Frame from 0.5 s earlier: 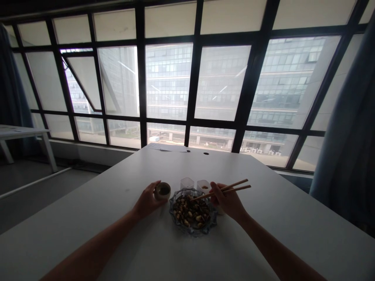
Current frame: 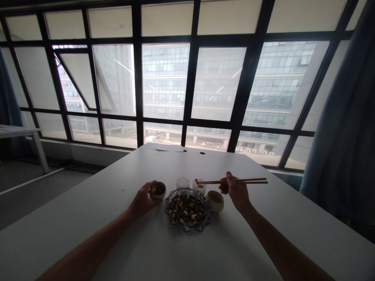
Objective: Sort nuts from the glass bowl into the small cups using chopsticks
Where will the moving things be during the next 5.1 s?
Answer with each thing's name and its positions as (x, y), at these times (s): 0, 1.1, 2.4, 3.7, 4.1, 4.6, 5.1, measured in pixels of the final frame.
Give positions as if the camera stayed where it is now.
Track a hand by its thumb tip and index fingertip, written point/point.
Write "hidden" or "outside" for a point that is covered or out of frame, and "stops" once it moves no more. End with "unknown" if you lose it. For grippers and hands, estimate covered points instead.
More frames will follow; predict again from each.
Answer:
pair of wooden chopsticks: (233, 182) (245, 179) (208, 199) (214, 197) (223, 192) (218, 196) (217, 195)
left hand: (160, 198)/(157, 182) (201, 189)/(203, 170) (161, 189)/(158, 178) (161, 193)/(157, 181) stops
right hand: (225, 168)/(222, 181) (238, 168)/(233, 179) (196, 194)/(203, 205) (199, 194)/(208, 206) (204, 190)/(213, 202) (201, 196)/(211, 207) (200, 195)/(210, 207)

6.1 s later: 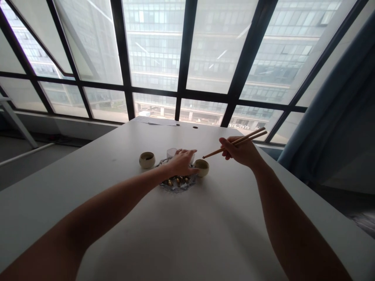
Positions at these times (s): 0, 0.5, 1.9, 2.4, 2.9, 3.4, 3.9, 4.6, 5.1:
pair of wooden chopsticks: (235, 144) (240, 145) (211, 156) (206, 157) (202, 160) (205, 158) (201, 158) (212, 153) (200, 158)
left hand: (198, 171)/(197, 151) (204, 172)/(210, 151) (153, 153)/(153, 150) (153, 161)/(148, 149) stops
right hand: (218, 139)/(221, 150) (221, 142)/(228, 154) (197, 154)/(202, 165) (193, 153)/(197, 164) (188, 159)/(193, 166) (190, 156)/(195, 164) (188, 157)/(193, 165) (196, 151)/(199, 160) (187, 154)/(193, 163)

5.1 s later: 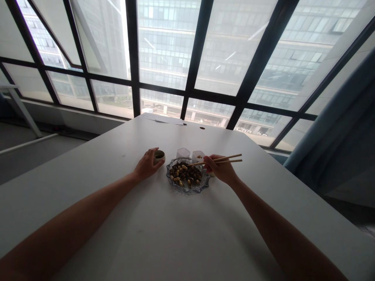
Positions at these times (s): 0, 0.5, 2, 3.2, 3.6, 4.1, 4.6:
pair of wooden chopsticks: (216, 161) (241, 151) (220, 159) (216, 159) (223, 158) (239, 161) (235, 153)
right hand: (203, 156)/(206, 166) (223, 145)/(223, 155) (209, 152)/(210, 163) (202, 152)/(202, 163) (214, 149)/(211, 159) (230, 150)/(225, 158) (228, 141)/(220, 153)

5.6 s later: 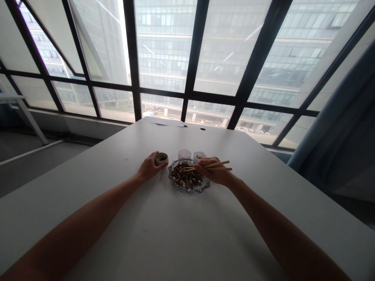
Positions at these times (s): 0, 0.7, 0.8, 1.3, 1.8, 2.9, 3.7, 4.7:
pair of wooden chopsticks: (209, 167) (210, 166) (210, 164) (225, 154) (229, 155) (216, 159) (198, 159) hidden
left hand: (167, 163)/(159, 152) (167, 163)/(160, 152) (167, 163)/(159, 152) (185, 158)/(179, 144) (188, 157)/(191, 142) (171, 158)/(164, 147) (165, 169)/(162, 154) (165, 168)/(162, 154)
right hand: (195, 165)/(204, 174) (196, 163)/(204, 174) (198, 160)/(202, 171) (216, 146)/(212, 155) (221, 145)/(214, 154) (207, 152)/(206, 162) (184, 154)/(184, 163) unknown

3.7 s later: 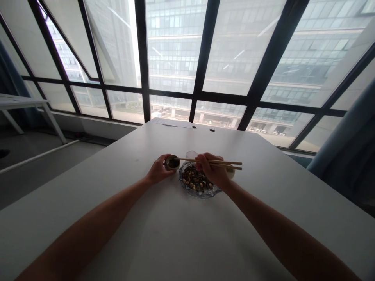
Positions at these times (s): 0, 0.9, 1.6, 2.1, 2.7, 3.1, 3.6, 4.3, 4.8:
pair of wooden chopsticks: (211, 162) hidden (220, 157) (214, 168) (223, 171) (227, 165) (247, 159) (262, 154) (258, 155)
left hand: (175, 171)/(172, 156) (175, 170)/(172, 155) (174, 171)/(172, 156) (174, 170)/(172, 155) (175, 169)/(171, 155) (174, 168)/(170, 155) (177, 163)/(169, 150) (213, 164)/(214, 147) (213, 164)/(211, 149)

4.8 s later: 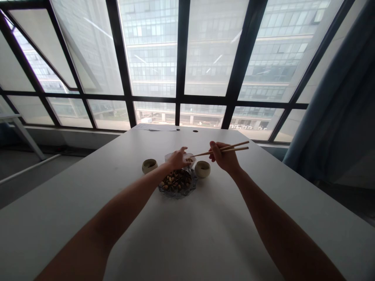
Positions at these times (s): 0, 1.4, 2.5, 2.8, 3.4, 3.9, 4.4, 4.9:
pair of wooden chopsticks: (220, 151) (194, 166) (202, 158) (213, 153) (227, 149) (218, 153) (200, 163) (205, 158)
left hand: (190, 164)/(188, 149) (155, 167)/(153, 158) (155, 170)/(149, 156) (157, 166)/(150, 152) (191, 163)/(192, 147) (193, 164)/(191, 146) (180, 160)/(178, 151) (155, 165)/(152, 158)
right hand: (209, 142)/(209, 155) (182, 161)/(187, 172) (188, 152)/(191, 162) (201, 144)/(201, 155) (217, 140)/(214, 151) (209, 144)/(208, 155) (188, 159)/(196, 172) (194, 152)/(197, 164)

